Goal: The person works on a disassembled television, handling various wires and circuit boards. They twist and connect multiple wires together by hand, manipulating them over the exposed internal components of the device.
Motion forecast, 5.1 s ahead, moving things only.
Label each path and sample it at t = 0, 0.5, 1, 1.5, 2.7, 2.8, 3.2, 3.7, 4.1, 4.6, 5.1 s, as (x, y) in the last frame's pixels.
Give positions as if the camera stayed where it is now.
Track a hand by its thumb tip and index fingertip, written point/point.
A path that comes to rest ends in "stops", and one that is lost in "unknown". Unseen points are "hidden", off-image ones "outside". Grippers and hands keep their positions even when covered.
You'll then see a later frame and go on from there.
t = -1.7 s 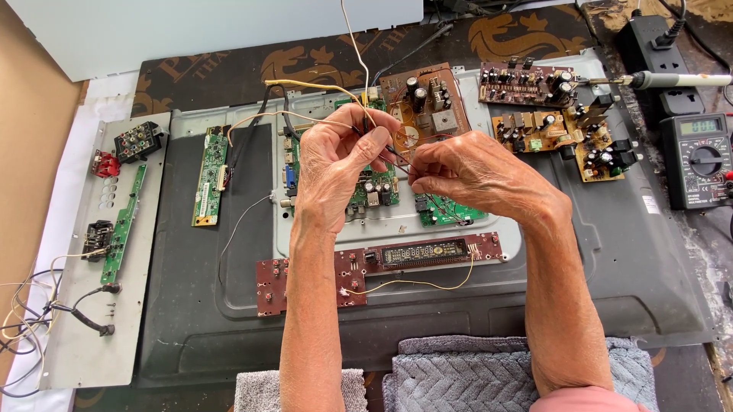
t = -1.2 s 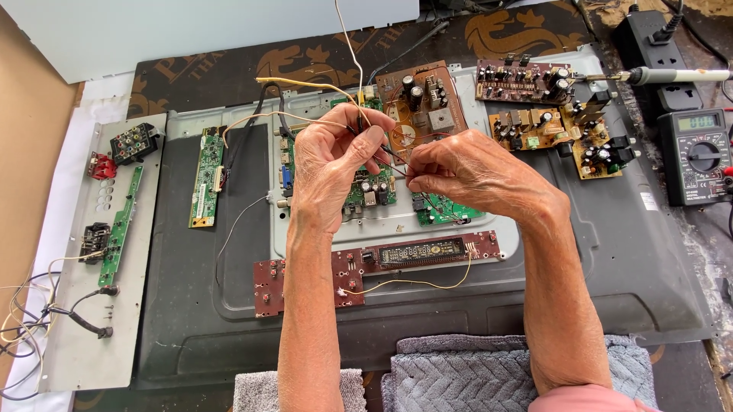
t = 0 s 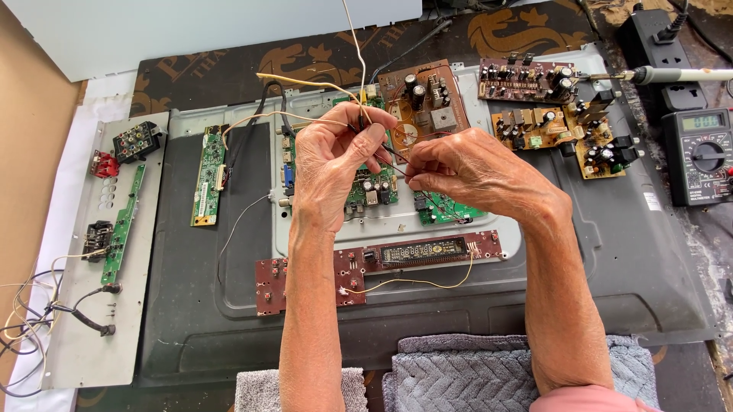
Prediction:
bundle of yellow and white wires: (363, 117) (368, 117) (379, 117) (371, 118) (366, 117) (372, 117) (382, 123) (387, 125) (388, 125) (390, 122) (392, 115)
left hand: (386, 125)/(393, 122) (393, 125)/(399, 120) (402, 127)/(408, 123) (395, 123)/(404, 121) (390, 120)/(397, 120) (393, 124)/(400, 120) (411, 136)/(411, 124) (411, 135)/(411, 133) (410, 134)/(411, 134) (409, 127)/(409, 128) (393, 117)/(409, 109)
right hand: (406, 180)/(417, 189) (399, 163)/(409, 167) (405, 156)/(410, 156) (411, 151)/(411, 151) (408, 152)/(410, 154) (409, 150)/(411, 154) (412, 147)/(417, 153) (415, 143)/(416, 115) (413, 141)/(414, 146) (410, 143)/(414, 143) (413, 130)/(415, 122)

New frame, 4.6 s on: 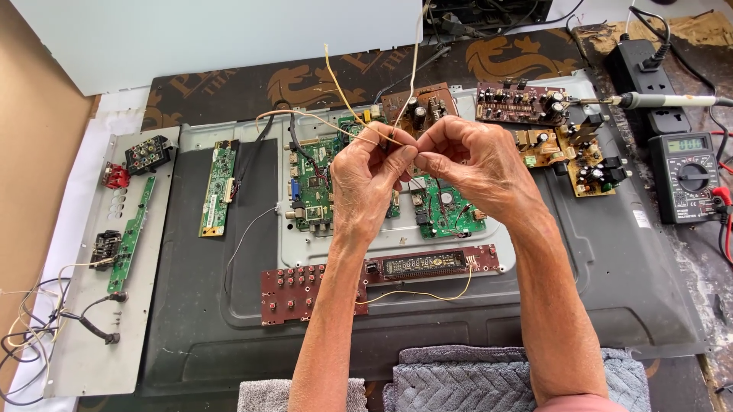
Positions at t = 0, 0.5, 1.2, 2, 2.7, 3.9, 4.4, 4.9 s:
bundle of yellow and white wires: (395, 140) (397, 134) (407, 137) (390, 128) (349, 128) (331, 139) stops
left hand: (413, 144)/(412, 145) (399, 135)/(413, 128) (405, 146)/(417, 148) (385, 137)/(398, 132) (341, 121)/(350, 107) (324, 118)/(327, 112) (325, 119)/(330, 114) (314, 118)/(322, 116)
right hand: (414, 159)/(417, 159) (416, 147)/(418, 140) (414, 145)/(416, 133) (417, 142)/(421, 144) (408, 164)/(411, 166) (401, 176)/(404, 178) stops

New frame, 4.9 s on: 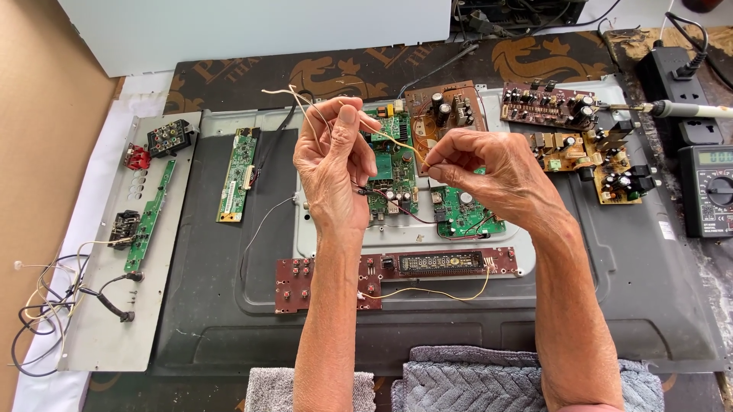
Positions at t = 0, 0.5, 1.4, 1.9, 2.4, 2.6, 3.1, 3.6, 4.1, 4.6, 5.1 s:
bundle of yellow and white wires: (360, 130) (358, 130) (346, 148) (337, 151) (328, 153) (334, 155) (380, 158) (370, 164) (362, 166) (359, 168) (401, 139)
left hand: (346, 107)/(353, 106) (343, 108)/(356, 107) (349, 108)/(374, 117) (342, 116)/(383, 130) (333, 117)/(374, 131) (339, 117)/(377, 134) (364, 122)/(401, 143) (367, 120)/(403, 141) (345, 118)/(384, 126) (344, 116)/(378, 117) (388, 123)/(383, 90)
right hand: (426, 169)/(427, 171) (429, 166)/(430, 168) (491, 112)/(491, 114) (487, 114)/(485, 116) (484, 114)/(484, 114) (457, 134)/(458, 130) (407, 170)/(409, 168) (405, 181)/(404, 184) (391, 185)/(395, 189) (390, 202)/(384, 184) (414, 152)/(402, 173)

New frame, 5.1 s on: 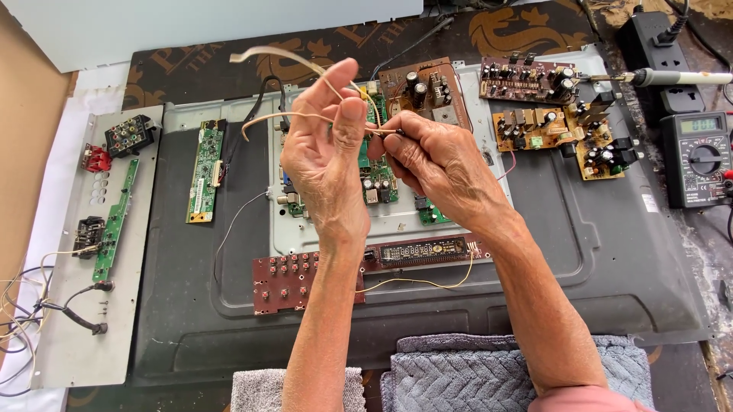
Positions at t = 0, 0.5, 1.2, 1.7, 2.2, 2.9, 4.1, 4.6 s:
bundle of yellow and white wires: (369, 124) (379, 103) (367, 118) (365, 114) (427, 148) (431, 148) (398, 122) (384, 118)
left hand: (350, 108)/(345, 70) (388, 112)/(381, 83) (371, 105)/(396, 114) (368, 104)/(394, 112) (442, 163)/(435, 176) (435, 173)/(431, 181) (415, 121)/(425, 112) (404, 112)/(417, 107)
right hand: (385, 137)/(374, 161) (390, 131)/(414, 158) (437, 105)/(415, 130) (474, 76)/(442, 104) (476, 74)/(447, 100) (494, 65)/(462, 91) (420, 159)/(417, 171) (405, 174)/(416, 202)

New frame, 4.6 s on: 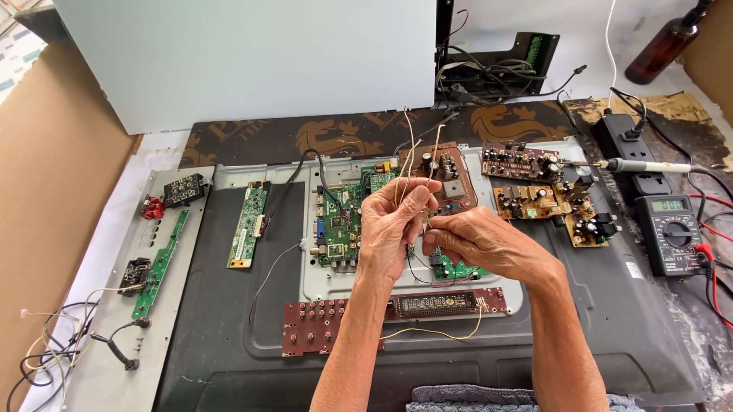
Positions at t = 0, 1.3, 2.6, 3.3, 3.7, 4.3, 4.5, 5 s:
bundle of yellow and white wires: (410, 189) (452, 199) (374, 200) (392, 211) (403, 205) (415, 192) (423, 192) (452, 185)
left hand: (426, 185)/(436, 181) (471, 203)/(472, 207) (363, 174)/(385, 178) (377, 176)/(407, 173) (388, 177)/(429, 172) (405, 183)/(436, 179) (420, 186)/(443, 178) (453, 206)/(454, 189)
right hand: (426, 232)/(433, 255) (494, 162)/(485, 163) (441, 206)/(442, 201) (425, 212)/(427, 210) (408, 228)/(411, 223) (397, 238)/(408, 239) (401, 232)/(409, 231) (443, 187)/(454, 191)

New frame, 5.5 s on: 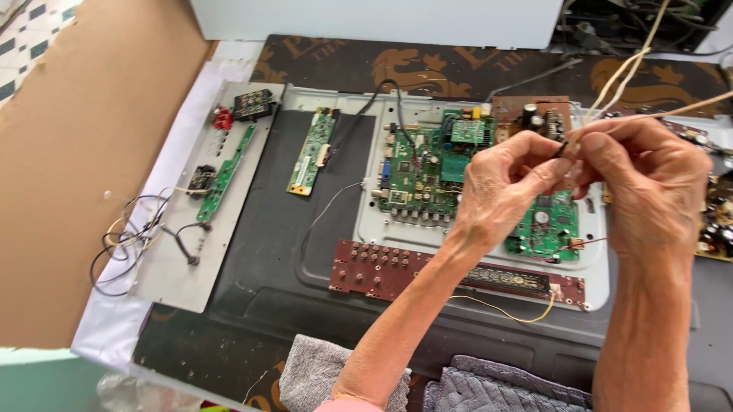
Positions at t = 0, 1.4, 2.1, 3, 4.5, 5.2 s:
bundle of yellow and white wires: (573, 137) (520, 142) (470, 148) (376, 202) (370, 219) (373, 222)
left hand: (568, 165)/(565, 160) (528, 158)/(524, 161) (485, 155)/(478, 159) (387, 203)/(382, 208) (369, 218)/(348, 189) (373, 211)/(370, 209)
right hand: (579, 137)/(579, 143) (581, 144)/(573, 142) (732, 113)/(713, 111) (653, 139)/(637, 139) (615, 141)/(603, 142) (563, 156)/(558, 157)

